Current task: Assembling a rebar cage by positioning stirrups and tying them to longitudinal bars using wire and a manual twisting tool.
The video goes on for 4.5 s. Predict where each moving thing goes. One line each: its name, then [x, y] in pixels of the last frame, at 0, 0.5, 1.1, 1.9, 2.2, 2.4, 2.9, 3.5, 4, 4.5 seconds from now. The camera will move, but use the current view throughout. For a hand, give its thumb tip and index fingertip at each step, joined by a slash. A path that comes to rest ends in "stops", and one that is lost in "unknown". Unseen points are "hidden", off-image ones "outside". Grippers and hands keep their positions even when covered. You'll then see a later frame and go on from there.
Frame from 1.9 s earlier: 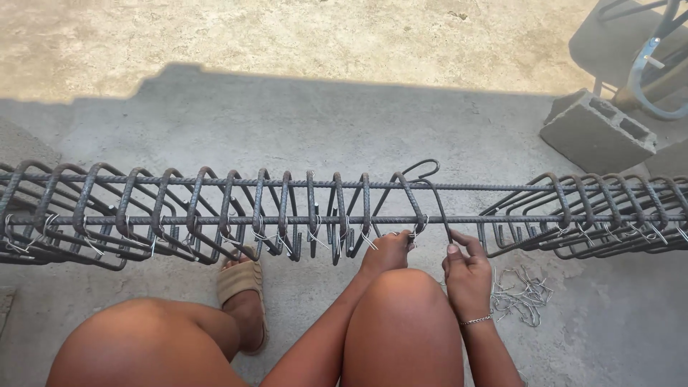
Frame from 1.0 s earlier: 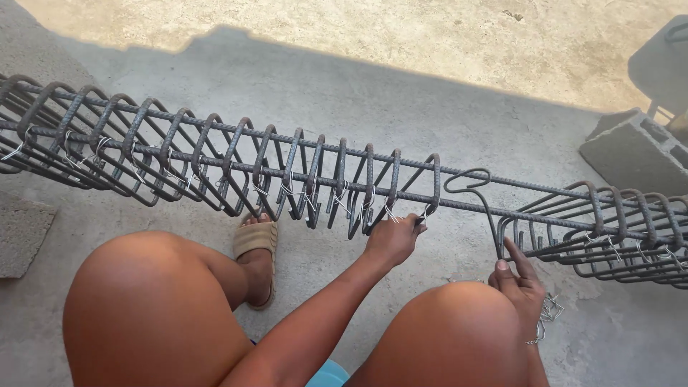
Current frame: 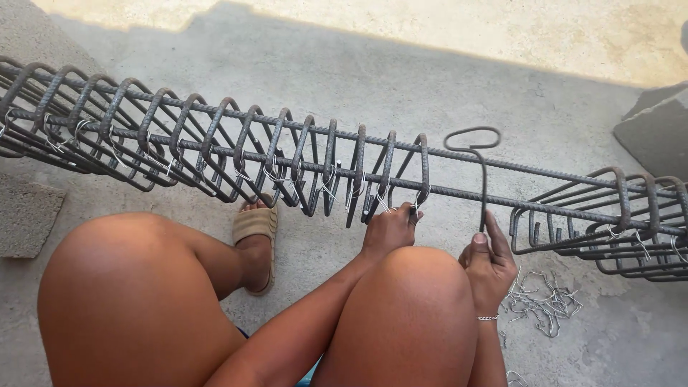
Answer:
bent metal twisting tool with loop: [484, 170] [494, 168] [472, 170] [492, 173] [504, 194] [494, 215] [478, 210] [466, 209] [489, 173] [468, 177]
left hand: [418, 214]/[411, 213] [414, 214]/[404, 214] [409, 219]/[403, 217] [412, 213]/[402, 213] [415, 214]/[404, 215] [419, 206]/[405, 208] [415, 205]/[408, 199] [412, 211]/[412, 211] [411, 221]/[409, 216] [405, 218]/[404, 211]
right hand: [479, 235]/[489, 211] [481, 236]/[493, 215] [474, 236]/[478, 215] [480, 240]/[493, 215] [487, 259]/[501, 237] [479, 277]/[495, 260] [469, 273]/[482, 255] [464, 272]/[474, 254] [490, 237]/[502, 210] [473, 243]/[482, 215]

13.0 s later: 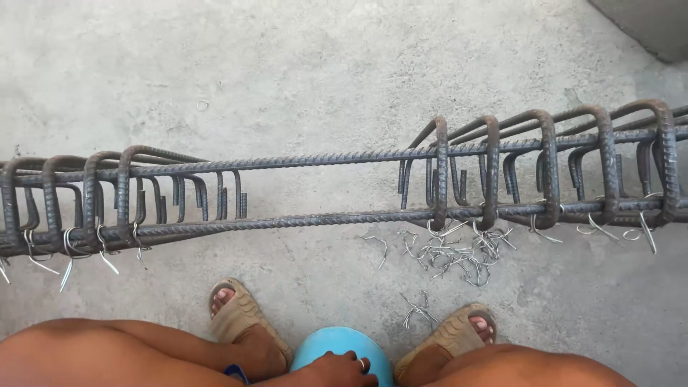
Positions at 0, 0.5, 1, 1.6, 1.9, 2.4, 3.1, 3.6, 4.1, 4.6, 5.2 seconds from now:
bent metal twisting tool with loop: hidden hidden hidden [515, 304] [488, 303] [432, 281] [423, 284] [441, 303] [346, 276] [334, 262] [273, 252]
rectangular rebar stirrup: [439, 172] [439, 172] [440, 185] [416, 202] [407, 203] [388, 204] [348, 203] [312, 206] [272, 205] [260, 198] [232, 197]
left hand: outside/[370, 386] [405, 285]/[415, 252] [428, 239]/[433, 212] [411, 263]/[414, 224] [395, 252]/[406, 222] [380, 246]/[391, 237] [361, 245]/[365, 241] [314, 242]/[321, 234] [273, 242]/[282, 228] [270, 238]/[277, 224] [246, 239]/[253, 225]

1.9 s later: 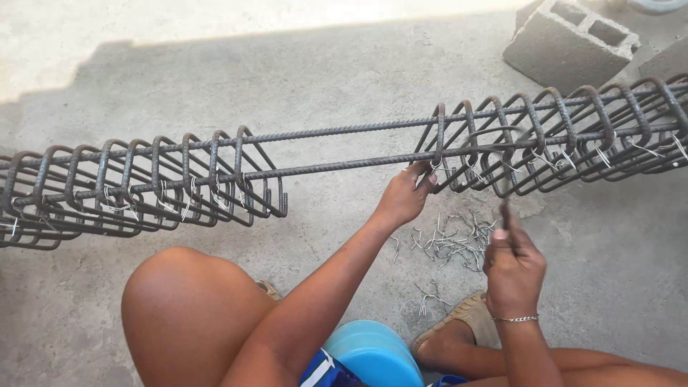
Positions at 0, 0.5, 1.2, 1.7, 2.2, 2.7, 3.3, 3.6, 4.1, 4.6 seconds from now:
bent metal twisting tool with loop: [505, 166] [466, 174] [461, 175] [477, 175] [411, 175] [401, 169] [354, 175] [345, 180] [352, 183] [354, 177]
rectangular rebar stirrup: [437, 138] [425, 141] [396, 149] [372, 153] [345, 154] [334, 153] [312, 156] [305, 159] [301, 159] [299, 160]
left hand: [434, 175]/[435, 164] [420, 180]/[427, 173] [406, 185]/[407, 185] [373, 184]/[374, 184] [342, 188]/[347, 178] [337, 189]/[342, 178] [317, 194]/[322, 182] [306, 197]/[311, 184] [302, 201]/[308, 188] [304, 205]/[308, 185]
right hand: [494, 230]/[508, 202] [466, 236]/[469, 211] [455, 234]/[463, 210] [452, 239]/[464, 214] [407, 238]/[415, 213] [398, 232]/[406, 206] [373, 236]/[371, 209] [369, 237]/[364, 211] [367, 243]/[369, 216] [364, 238]/[367, 210]

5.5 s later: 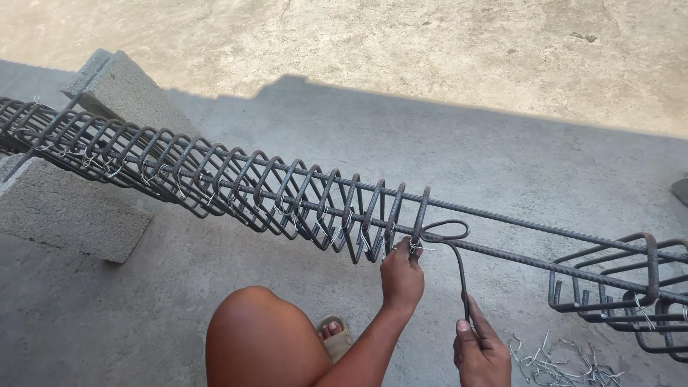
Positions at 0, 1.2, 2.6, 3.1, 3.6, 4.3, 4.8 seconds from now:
bent metal twisting tool with loop: [459, 257] [453, 251] outside outside outside outside [680, 329]
rectangular rebar stirrup: [420, 216] [419, 213] [409, 217] [413, 232] stops
rectangular rebar stirrup: [647, 270] [647, 270] [647, 270] [656, 276] [655, 273] [636, 271] [618, 277]
left hand: [405, 261]/[417, 244] [401, 256]/[412, 241] [408, 260]/[388, 238] [606, 311]/[600, 289] [607, 300]/[604, 302] [589, 296]/[599, 296] [564, 300]/[578, 295]
right hand: [461, 322]/[468, 294] [453, 317]/[459, 288] outside outside outside outside outside

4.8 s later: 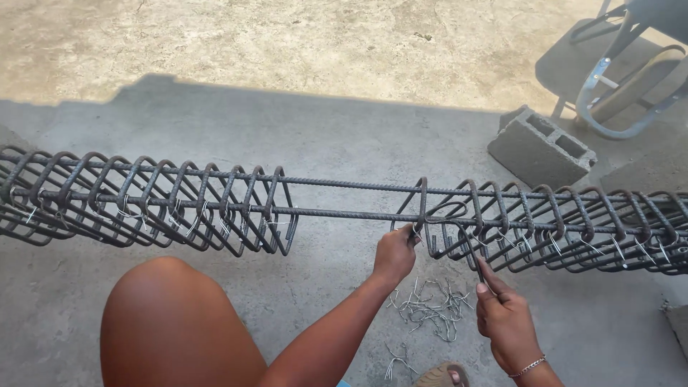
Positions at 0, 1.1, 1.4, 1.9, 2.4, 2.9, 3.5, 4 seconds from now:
bent metal twisting tool with loop: [466, 236] [438, 240] [446, 229] [438, 225] [421, 232] [419, 226] [420, 215] [429, 210]
rectangular rebar stirrup: [420, 205] [394, 203] [388, 202] [382, 200] [377, 201] [371, 196] [354, 192] [349, 195]
left hand: [409, 239]/[418, 234] [395, 238]/[396, 238] [389, 235]/[393, 233] [385, 234]/[388, 232] [379, 236]/[385, 224] [370, 234]/[379, 229] [358, 231]/[365, 225] [353, 233]/[362, 226]
right hand: [478, 287]/[479, 258] [441, 296]/[449, 270] [450, 284]/[457, 259] [446, 285]/[454, 259] [432, 289]/[436, 261] [428, 282]/[432, 256] [417, 272]/[429, 246] [424, 264]/[438, 240]

